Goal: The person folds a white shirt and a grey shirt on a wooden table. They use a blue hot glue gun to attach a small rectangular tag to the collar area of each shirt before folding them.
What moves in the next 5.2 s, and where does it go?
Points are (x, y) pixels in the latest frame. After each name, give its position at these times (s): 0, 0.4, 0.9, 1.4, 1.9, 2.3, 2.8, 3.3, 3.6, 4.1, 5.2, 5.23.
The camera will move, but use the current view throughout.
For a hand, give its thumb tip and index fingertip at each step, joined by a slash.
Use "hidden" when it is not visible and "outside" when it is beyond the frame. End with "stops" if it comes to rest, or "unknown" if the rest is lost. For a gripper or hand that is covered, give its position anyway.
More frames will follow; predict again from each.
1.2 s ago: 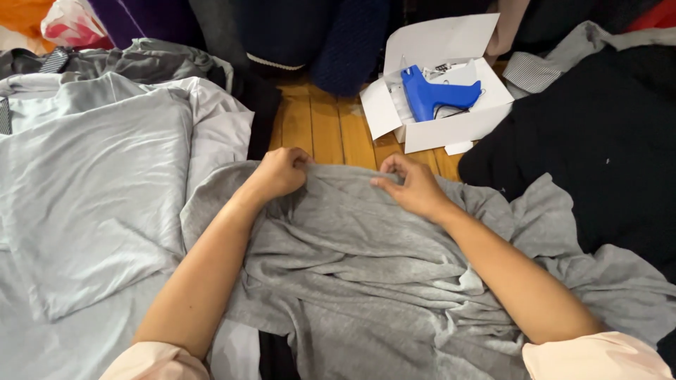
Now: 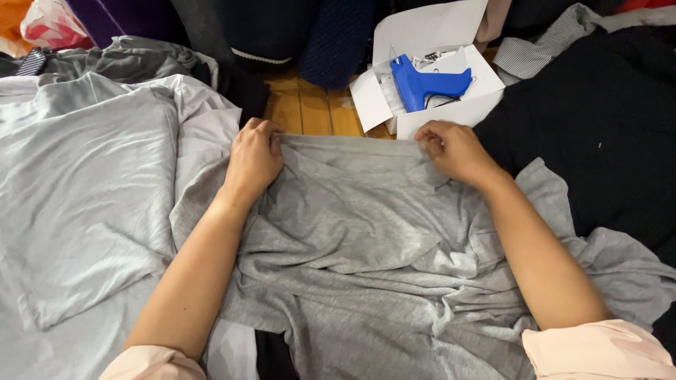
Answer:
blue tagging gun: (425, 84) (425, 84) (409, 84) (460, 66) (520, 116) (522, 115) (519, 113) (513, 102) (453, 137) (405, 158) (412, 160) (412, 159)
small striped rectangular tag: hidden hidden hidden hidden hidden hidden hidden (346, 67) (324, 120) (342, 139) (380, 166) (380, 167)
left hand: (279, 139)/(280, 132) (328, 190)/(328, 161) (322, 176)/(325, 157) (320, 173)/(324, 157) (356, 159)/(360, 147) (409, 89)/(415, 87) (417, 93)/(417, 88) (346, 77)/(338, 76) (323, 140)/(314, 130) (340, 147)/(327, 112) (362, 156)/(376, 132) (358, 154)/(373, 132)
right hand: (426, 145)/(418, 139) (389, 183)/(386, 169) (427, 99)/(418, 68) (459, 98)/(474, 47) (499, 107)/(481, 108) (508, 102)/(490, 105) (502, 101)/(485, 104) (492, 87)/(470, 95) (425, 127)/(412, 129) (376, 158)/(378, 155) (389, 157)/(379, 150) (389, 157)/(379, 151)

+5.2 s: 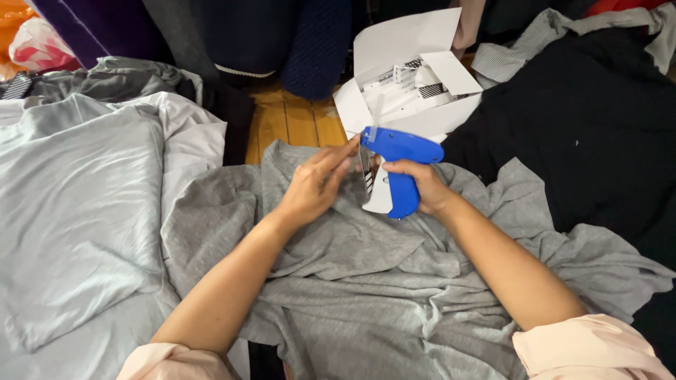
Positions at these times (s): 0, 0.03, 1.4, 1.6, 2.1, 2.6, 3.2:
grey shirt: (375, 269) (375, 269) (362, 268) stops
left hand: (349, 163)/(362, 139) (346, 161)/(359, 139) (325, 151)/(332, 159) (324, 150)/(330, 156) (325, 147)/(327, 164) (329, 148)/(327, 167) (323, 139)/(327, 143)
right hand: (376, 163)/(367, 156) (376, 163)/(367, 157) (369, 181)/(360, 178) (368, 181)/(359, 178) (367, 182)/(359, 179) (364, 184)/(359, 176) (357, 166)/(357, 159)

